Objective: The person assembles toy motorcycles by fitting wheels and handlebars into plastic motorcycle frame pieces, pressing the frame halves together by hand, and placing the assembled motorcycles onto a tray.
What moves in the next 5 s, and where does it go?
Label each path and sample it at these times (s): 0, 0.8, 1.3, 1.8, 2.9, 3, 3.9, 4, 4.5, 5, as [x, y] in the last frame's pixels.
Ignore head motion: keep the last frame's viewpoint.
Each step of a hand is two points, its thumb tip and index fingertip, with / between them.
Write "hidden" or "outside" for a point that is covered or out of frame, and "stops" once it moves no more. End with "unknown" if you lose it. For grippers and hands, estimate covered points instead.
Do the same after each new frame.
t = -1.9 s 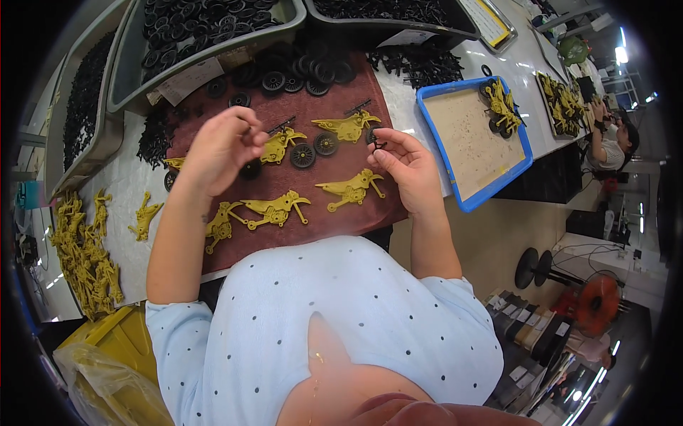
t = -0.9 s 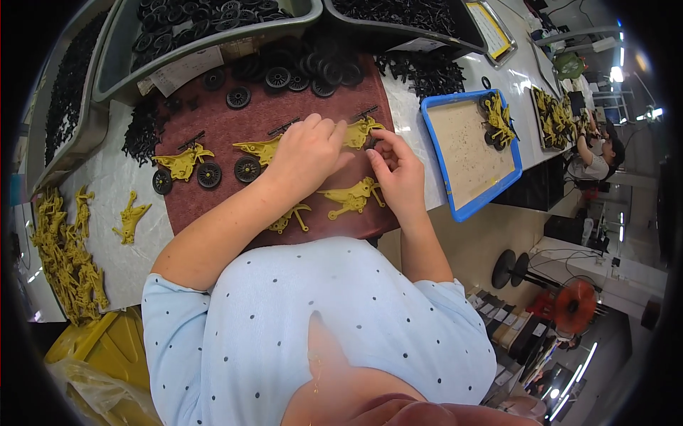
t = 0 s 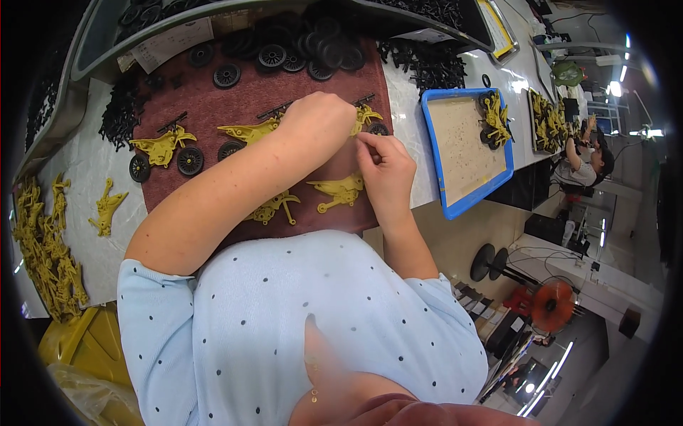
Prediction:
small black kickstand: hidden hidden hidden hidden hidden hidden [277, 122] [278, 126] [280, 140] hidden
left hand: [338, 132]/[327, 127] [340, 136]/[337, 129] [340, 132]/[337, 123] [343, 131]/[341, 121] [262, 95]/[289, 85] [252, 100]/[274, 97] [278, 141]/[282, 146] [272, 147]/[274, 144] [261, 155]/[259, 127] [263, 148]/[260, 136]
right hand: [358, 146]/[361, 137] [353, 149]/[358, 141] [366, 146]/[364, 137] [356, 142]/[359, 136] [300, 153]/[299, 131] [301, 154]/[297, 136] [294, 154]/[285, 123] [292, 148]/[291, 119] [288, 151]/[286, 139] [281, 156]/[281, 149]

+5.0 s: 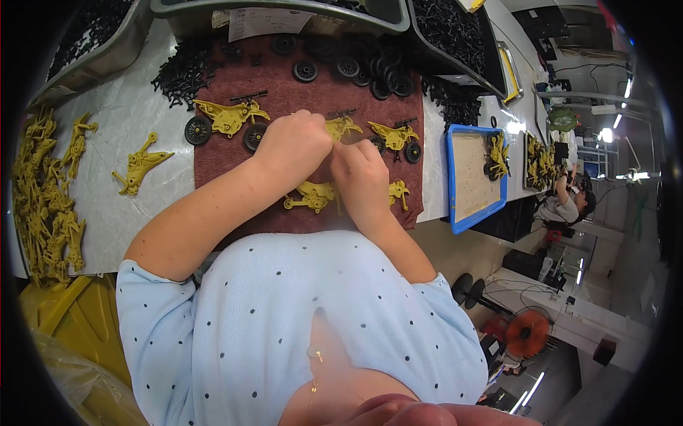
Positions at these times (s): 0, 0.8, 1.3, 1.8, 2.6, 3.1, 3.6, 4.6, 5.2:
small black kickstand: hidden hidden [271, 128] [258, 129] [242, 131] hidden hidden [237, 144] [237, 144]
left hand: [316, 145]/[315, 133] [336, 123]/[327, 117] [258, 70]/[304, 88] [215, 119]/[220, 96] [233, 130]/[228, 114] [234, 131]/[229, 125] [234, 131]/[230, 113] [232, 136]/[229, 107] [234, 209]/[236, 183]
right hand: [335, 155]/[337, 148] [356, 143]/[358, 129] [285, 146]/[281, 120] [279, 129]/[269, 109] [258, 134]/[254, 123] [254, 140]/[250, 138] [254, 147]/[252, 131] [292, 200]/[286, 161] [296, 206]/[294, 172]

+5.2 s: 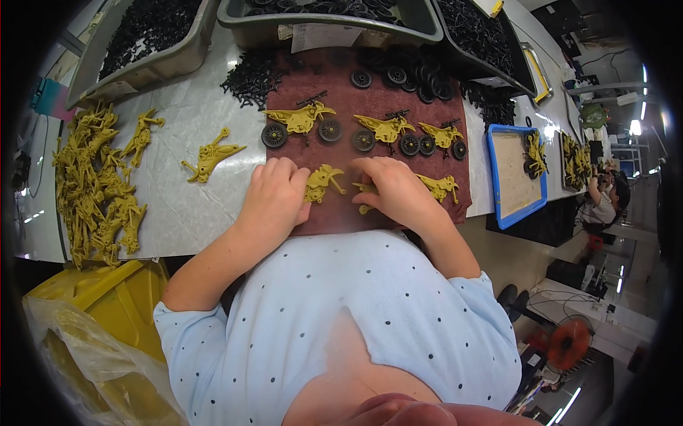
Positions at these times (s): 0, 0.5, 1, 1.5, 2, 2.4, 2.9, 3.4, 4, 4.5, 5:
yellow motorcycle frame half: [316, 183] [317, 123] [312, 119] [305, 116] [308, 118] [305, 117] [303, 118] [304, 117] [303, 114] [305, 113] [290, 108]
yellow motorcycle frame half: [369, 196] [383, 191] stops
left hand: [301, 200]/[304, 175] [300, 139]/[312, 112] [296, 135]/[307, 108] [291, 131]/[298, 105] [293, 132]/[301, 107] [293, 130]/[299, 102] [291, 133]/[299, 107] [291, 135]/[298, 105] [293, 127]/[297, 97] [292, 127]/[297, 100] [294, 131]/[284, 94]
right hand: [358, 199]/[356, 168] [338, 118]/[341, 105] [330, 119]/[334, 104] [331, 121]/[333, 102] [326, 123]/[330, 104] [323, 117]/[328, 100] [315, 118]/[325, 103] [303, 124]/[327, 99] [299, 130]/[329, 90] [299, 131]/[327, 89] [366, 123]/[383, 106]

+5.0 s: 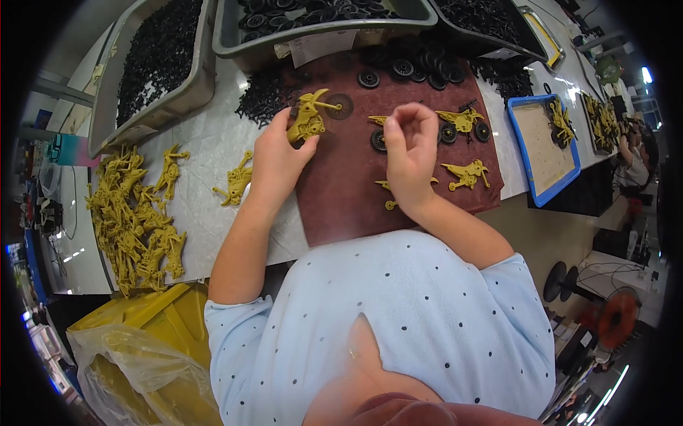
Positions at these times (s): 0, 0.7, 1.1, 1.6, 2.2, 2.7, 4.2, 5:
yellow toy motorcycle with black wheels: [308, 120] [318, 137] [320, 144] [317, 147] [332, 146] [341, 148] [307, 137] [302, 139]
yellow motorcycle frame half: [306, 120] [315, 143] [316, 151] [314, 153] [328, 151] [338, 148] [306, 135] [302, 137]
yellow motorcycle frame half: [393, 193] [393, 193] [393, 193] [393, 193] [393, 193] [393, 193] [403, 191] [409, 127]
left hand: [315, 142]/[297, 109] [319, 158]/[311, 120] [317, 169]/[309, 133] [312, 174]/[307, 135] [331, 160]/[322, 129] [319, 135]/[319, 115] [293, 140]/[288, 126] [396, 145]/[401, 121]
right hand: [379, 122]/[393, 103] [326, 167]/[336, 134] [321, 169]/[335, 140] [324, 165]/[335, 146] [333, 164]/[347, 146] [356, 134]/[339, 140] [426, 191]/[416, 168] [419, 115]/[420, 106]

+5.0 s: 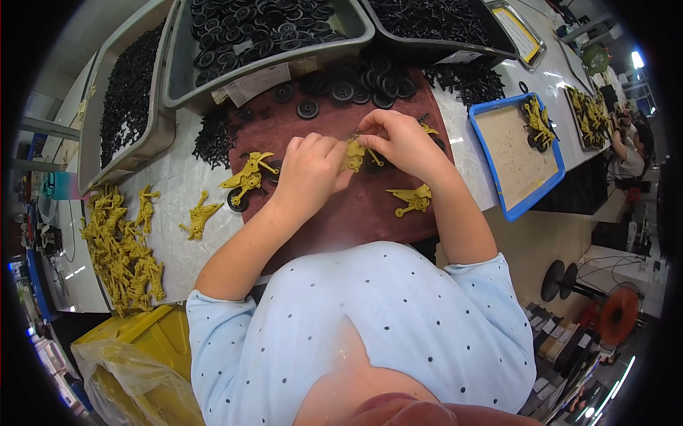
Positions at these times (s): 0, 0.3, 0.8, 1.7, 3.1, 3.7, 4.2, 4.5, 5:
left hand: [341, 173]/[343, 149] [339, 168]/[340, 144] [337, 170]/[342, 145] [334, 166]/[339, 143] [339, 169]/[341, 151] [338, 165]/[340, 141] [347, 168]/[342, 140] [335, 167]/[338, 149] [328, 168]/[336, 156]
right hand: [363, 140]/[365, 129] [372, 133]/[376, 122] [363, 153]/[369, 140] [362, 153]/[364, 132] [353, 159]/[366, 132] [360, 147]/[377, 122] [362, 155]/[363, 138] [351, 172]/[358, 144] [344, 171]/[353, 152]

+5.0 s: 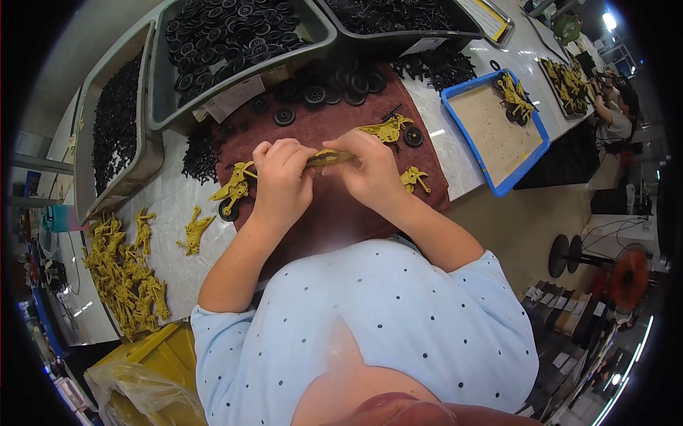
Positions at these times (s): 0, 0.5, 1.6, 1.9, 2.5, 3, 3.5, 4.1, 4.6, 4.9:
yellow toy motorcycle with black wheels: [327, 157] [321, 159] [312, 150] [311, 166] [303, 167] stops
yellow motorcycle frame half: [328, 161] [321, 163] [310, 148] [311, 163] [303, 165] stops
yellow motorcycle frame half: [410, 180] [410, 180] [410, 180] [397, 187] [397, 134] [385, 129] [387, 129] stops
left hand: [310, 168]/[315, 156] [319, 171]/[319, 156] [313, 159]/[314, 147] [308, 172]/[299, 164] [384, 156]/[388, 125] [375, 147]/[374, 123] [379, 148]/[380, 127] [379, 148]/[380, 133] stops
right hand: [324, 169]/[330, 150] [331, 159]/[339, 144] [399, 128]/[388, 129] [416, 180]/[410, 162] [413, 140]/[408, 119] [395, 130]/[393, 113] [395, 130]/[395, 112] [381, 136]/[401, 117] [383, 141]/[397, 119] [381, 143]/[399, 120]

